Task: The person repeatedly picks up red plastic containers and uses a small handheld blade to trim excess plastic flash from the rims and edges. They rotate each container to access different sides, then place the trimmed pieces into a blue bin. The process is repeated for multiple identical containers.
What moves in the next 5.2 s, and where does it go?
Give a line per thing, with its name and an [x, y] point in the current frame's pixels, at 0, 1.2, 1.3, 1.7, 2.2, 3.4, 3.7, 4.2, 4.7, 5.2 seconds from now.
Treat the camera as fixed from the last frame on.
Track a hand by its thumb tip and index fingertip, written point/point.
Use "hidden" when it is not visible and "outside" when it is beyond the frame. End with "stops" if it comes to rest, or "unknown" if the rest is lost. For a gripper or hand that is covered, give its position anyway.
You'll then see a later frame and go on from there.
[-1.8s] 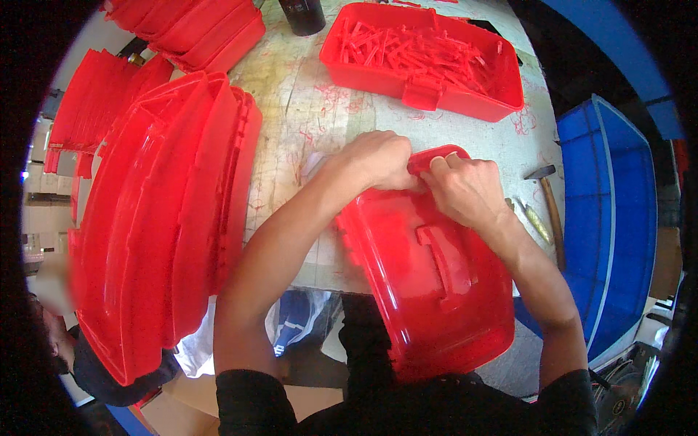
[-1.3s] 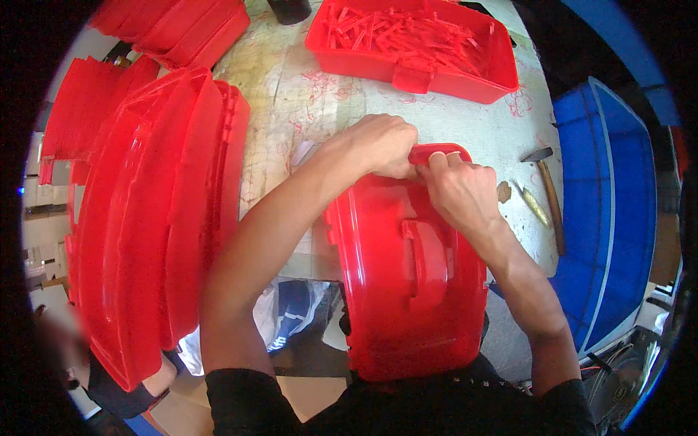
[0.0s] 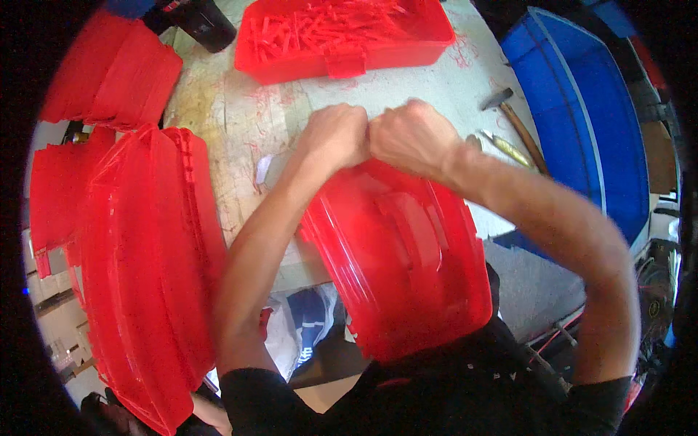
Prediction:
red plastic toolbox lid: [395, 253] [402, 243] [406, 240] [400, 238] [399, 240] [402, 234] [400, 231] [400, 226] [404, 234] [408, 231]
left hand: [363, 141]/[349, 135] [355, 138]/[343, 132] [354, 139]/[343, 134] [354, 147]/[333, 139] [350, 152]/[334, 147] [349, 145]/[343, 134] [344, 138]/[340, 120] [340, 138]/[337, 132] [308, 163]/[316, 137] [321, 190]/[319, 161]
right hand: [388, 141]/[397, 144] [380, 128]/[387, 128] [378, 126]/[387, 128] [379, 139]/[388, 138] [382, 146]/[391, 143] [381, 132]/[386, 132] [377, 131]/[386, 129] [373, 132]/[377, 128] [353, 138]/[352, 132] [430, 211]/[405, 200]

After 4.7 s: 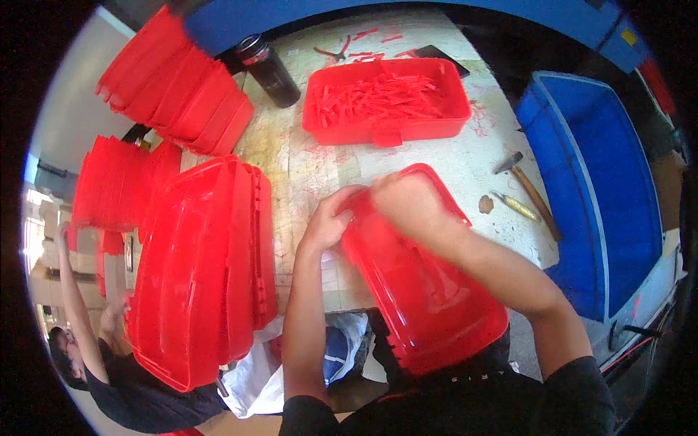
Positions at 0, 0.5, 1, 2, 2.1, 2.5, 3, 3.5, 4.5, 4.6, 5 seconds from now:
red plastic toolbox lid: [425, 278] [427, 272] [425, 271] [417, 240] [431, 224] [431, 224] [385, 248] [410, 290] [419, 292] stops
thin red plastic strip: hidden hidden hidden [529, 218] [518, 235] [529, 238] [534, 240] hidden hidden hidden hidden
left hand: [353, 212]/[361, 192] [362, 232]/[362, 210] [370, 218]/[358, 216] [330, 230]/[310, 214] [382, 251]/[365, 221] [494, 260]/[503, 237] [425, 182]/[419, 165] [379, 211]/[375, 199] [391, 225]/[380, 216] stops
right hand: [389, 195]/[389, 191] [445, 256]/[425, 245] [409, 108]/[412, 101] [568, 142]/[547, 143] [565, 163]/[548, 160] [523, 251]/[516, 231] [539, 249]/[534, 247] [409, 213]/[416, 206] [412, 223]/[410, 214] [413, 223]/[411, 213] [405, 222]/[419, 221]

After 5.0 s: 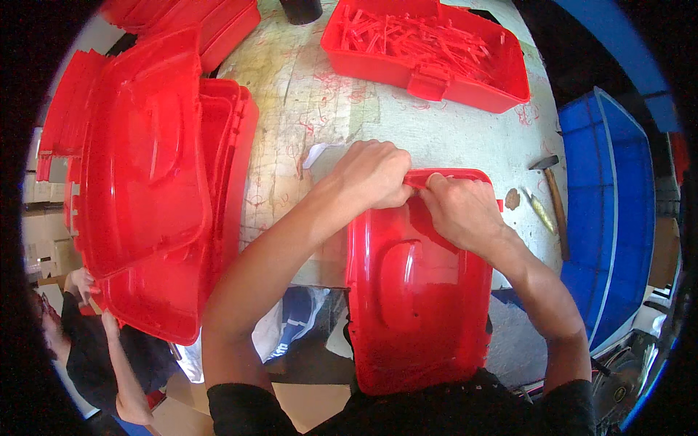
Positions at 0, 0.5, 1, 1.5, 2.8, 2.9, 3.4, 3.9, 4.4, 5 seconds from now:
red plastic toolbox lid: [420, 283] [422, 285] [426, 278] [423, 277] [380, 211] [385, 206] [410, 218] [414, 226] stops
small yellow-handled knife: [540, 210] [540, 210] [540, 210] [540, 210] [533, 219] [544, 242] [522, 219] [525, 230] [511, 301] [533, 212]
left hand: [402, 190]/[388, 178] [400, 180]/[390, 169] [402, 172]/[393, 160] [398, 168]/[392, 159] [281, 218]/[274, 209] [268, 234]/[253, 225] [466, 171]/[448, 139] [467, 171]/[447, 143] [472, 169]/[449, 145] [484, 170]/[461, 149]
right hand: [424, 194]/[439, 197] [431, 182]/[439, 183] [429, 181]/[439, 182] [432, 182]/[435, 185] [528, 222]/[534, 213] [534, 242]/[536, 237] [519, 217]/[505, 229] [518, 231]/[507, 246] [504, 307]/[496, 317] [537, 215]/[535, 220]

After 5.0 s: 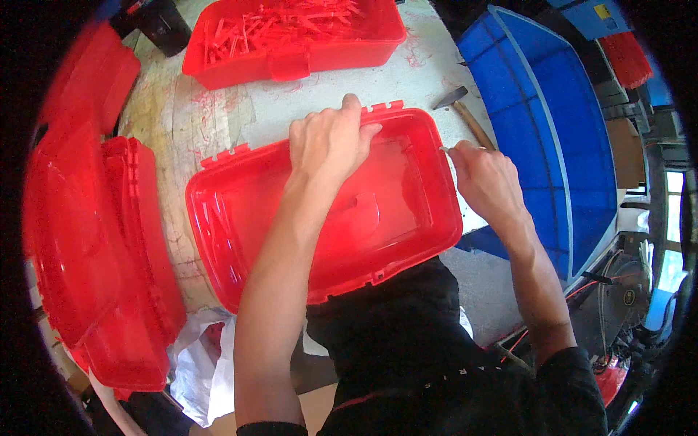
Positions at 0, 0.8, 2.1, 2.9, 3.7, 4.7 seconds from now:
red plastic toolbox lid: [327, 207] [330, 209] [329, 203] [328, 203] [307, 183] [315, 214]
small yellow-handled knife: [448, 152] [449, 150] [450, 151] [473, 216] [501, 237] [428, 178]
left hand: [376, 127]/[346, 115] [375, 121]/[349, 107] [372, 123]/[341, 105] [363, 122]/[341, 100] [309, 112]/[283, 95] [328, 147]/[300, 139]
right hand: [455, 153]/[456, 159] [459, 148]/[464, 157] [455, 150]/[457, 154] [476, 216]/[481, 224] [487, 238]/[495, 235] [418, 177]/[412, 202]

